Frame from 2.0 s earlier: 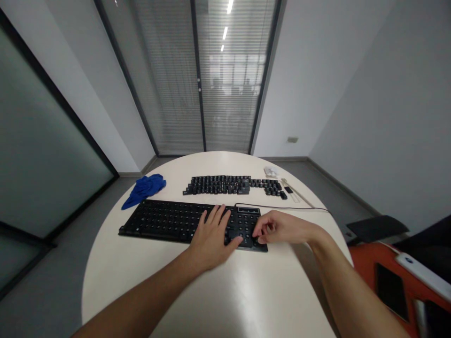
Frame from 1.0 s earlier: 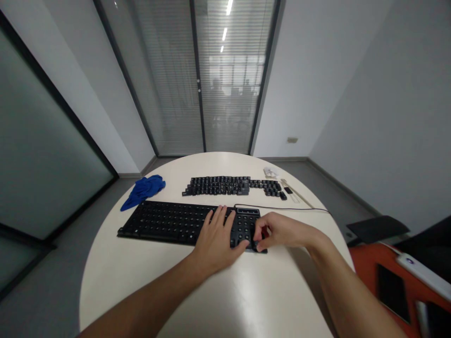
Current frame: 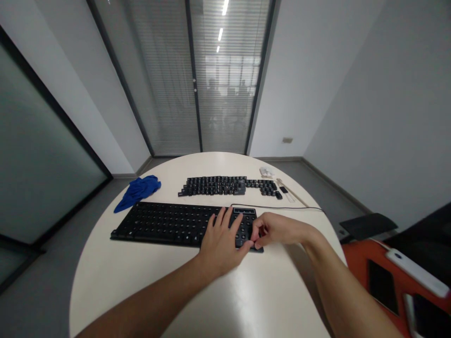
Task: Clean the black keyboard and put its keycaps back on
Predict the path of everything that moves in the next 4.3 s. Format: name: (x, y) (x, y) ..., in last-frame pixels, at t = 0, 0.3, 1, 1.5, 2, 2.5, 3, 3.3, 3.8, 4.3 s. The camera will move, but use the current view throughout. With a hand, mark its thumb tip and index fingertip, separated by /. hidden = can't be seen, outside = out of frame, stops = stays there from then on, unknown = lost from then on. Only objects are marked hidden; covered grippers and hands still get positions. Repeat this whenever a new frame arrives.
long black keycap: (278, 195) (280, 195) (282, 195) (254, 215) (257, 235) (256, 240) (256, 240) (258, 242) stops
right hand: (257, 249)/(256, 246) (270, 195)/(268, 193) (280, 196)/(282, 192) (253, 217)/(252, 216) (256, 238)/(259, 235) (255, 242)/(262, 239) (254, 241)/(262, 239) (255, 241)/(263, 238) (261, 243)/(261, 239) (258, 221)/(261, 223)

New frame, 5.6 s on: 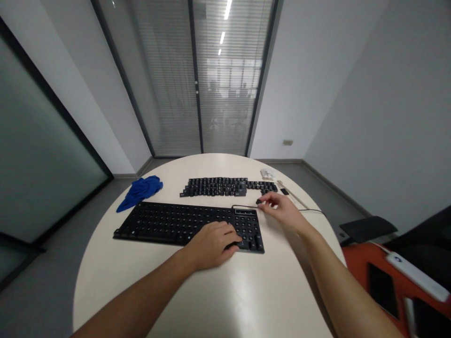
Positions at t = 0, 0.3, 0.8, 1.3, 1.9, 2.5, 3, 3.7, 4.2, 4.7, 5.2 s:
small black keycap: (259, 201) (253, 221) (253, 232) (253, 234) (254, 235) (253, 235) stops
small black keycap: (269, 195) (269, 195) (269, 195) (269, 195) (269, 195) (269, 195) (269, 195) (269, 195) (267, 197) (245, 232) (245, 235)
left hand: (237, 247)/(241, 243) (238, 245)/(242, 238) (239, 246)/(246, 233) (240, 247)/(247, 233) (244, 256)/(253, 237) (245, 257)/(252, 238) (245, 256)/(251, 239) (243, 255)/(249, 239) (237, 247)/(241, 242) stops
right hand: (259, 204)/(260, 202) (253, 224)/(252, 220) (255, 239)/(252, 234) (255, 239)/(254, 235) (256, 241)/(254, 237) (255, 240)/(252, 238) (254, 223)/(254, 228) (271, 199)/(271, 195) (268, 198)/(268, 197) (249, 236)/(246, 234) (248, 238)/(244, 235)

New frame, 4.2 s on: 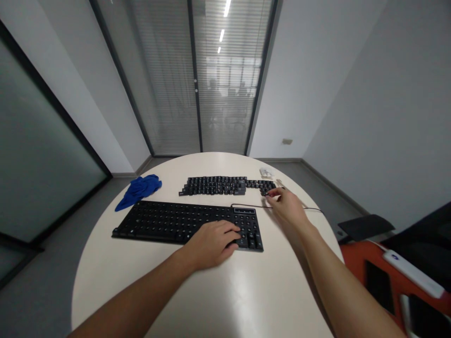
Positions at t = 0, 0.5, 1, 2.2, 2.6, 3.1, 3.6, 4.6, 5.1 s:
small black keycap: (267, 195) (245, 230) (245, 233) stops
small black keycap: (263, 193) (263, 193) (263, 193) (263, 193) (263, 193) (263, 193) (264, 194) (243, 213) (236, 232)
left hand: (237, 245)/(240, 240) (234, 245)/(237, 241) (235, 244)/(237, 241) (236, 247)/(244, 238) (242, 250)/(243, 240) (243, 253)/(240, 243) (232, 248)/(239, 239) (233, 247)/(235, 243) (230, 244)/(234, 244)
right hand: (267, 197)/(267, 195) (249, 235)/(246, 232) (248, 237)/(244, 233) (249, 235)/(246, 236) (250, 234)/(246, 238) (252, 236)/(247, 239) (269, 196)/(265, 190) (245, 215)/(242, 211) (241, 234)/(238, 232)

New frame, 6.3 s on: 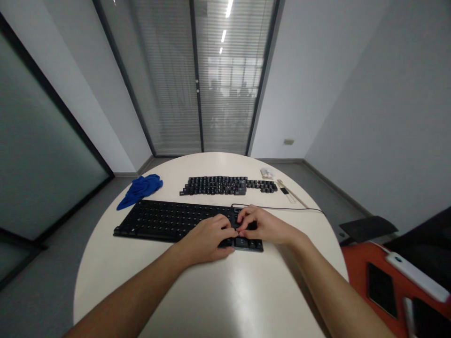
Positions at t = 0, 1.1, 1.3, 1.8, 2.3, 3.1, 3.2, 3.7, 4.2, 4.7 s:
small black keycap: (272, 190) (272, 190) (272, 190) (272, 192) (264, 197) (250, 224) (249, 225) (248, 225) (250, 226) (252, 228)
left hand: (232, 249)/(234, 240) (232, 248)/(235, 240) (231, 249)/(236, 238) (232, 247)/(238, 233) (232, 247)/(238, 234) (232, 247)/(238, 234) (232, 248)/(238, 234) (236, 247)/(243, 230) (244, 252)/(250, 229) (242, 254)/(250, 229)
right hand: (242, 235)/(239, 235) (251, 205)/(247, 205) (275, 194)/(273, 185) (274, 196)/(274, 190) (264, 201)/(266, 200) (253, 230)/(250, 226) (252, 230)/(250, 227) (254, 230)/(248, 229) (251, 228)/(247, 228) (251, 228)/(250, 220)

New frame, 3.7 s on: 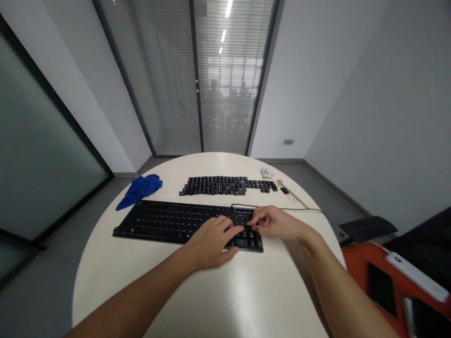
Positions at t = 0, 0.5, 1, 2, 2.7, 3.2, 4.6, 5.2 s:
small black keycap: (268, 191) (268, 191) (268, 191) (268, 191) (269, 191) (272, 194) (245, 225) (246, 226)
left hand: (237, 248)/(244, 230) (245, 253)/(251, 230) (243, 255)/(251, 230) (242, 251)/(249, 230) (244, 251)/(245, 226) (242, 252)/(242, 229) stops
right hand: (255, 231)/(249, 230) (252, 229)/(248, 229) (252, 229)/(251, 221) (263, 199)/(262, 197) (271, 196)/(269, 189) (274, 196)/(273, 194) (247, 227)/(244, 225) (248, 227)/(247, 227)

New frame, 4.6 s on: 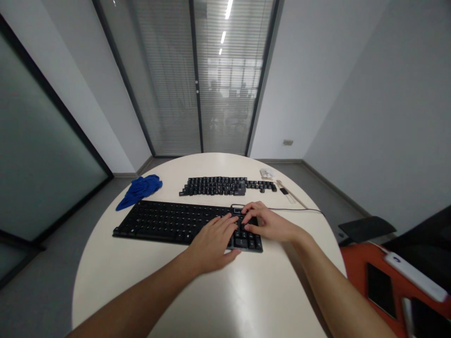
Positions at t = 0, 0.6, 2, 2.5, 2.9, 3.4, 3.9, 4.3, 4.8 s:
small black keycap: (262, 191) (262, 191) (262, 191) (261, 191) (263, 195) (261, 195) (255, 195) (238, 218) (235, 225)
left hand: (240, 250)/(239, 231) (238, 250)/(244, 228) (239, 252)/(240, 228) (239, 252)/(239, 227) (239, 252)/(239, 227) (238, 251)/(240, 227) (234, 237)/(238, 222) (228, 230)/(234, 224) (226, 229)/(231, 228)
right hand: (245, 227)/(243, 225) (246, 228)/(245, 227) (264, 198)/(264, 187) (264, 198)/(263, 189) (264, 198)/(265, 194) (264, 198)/(262, 192) (256, 197)/(253, 194) (242, 216)/(236, 216) (237, 224)/(233, 226)

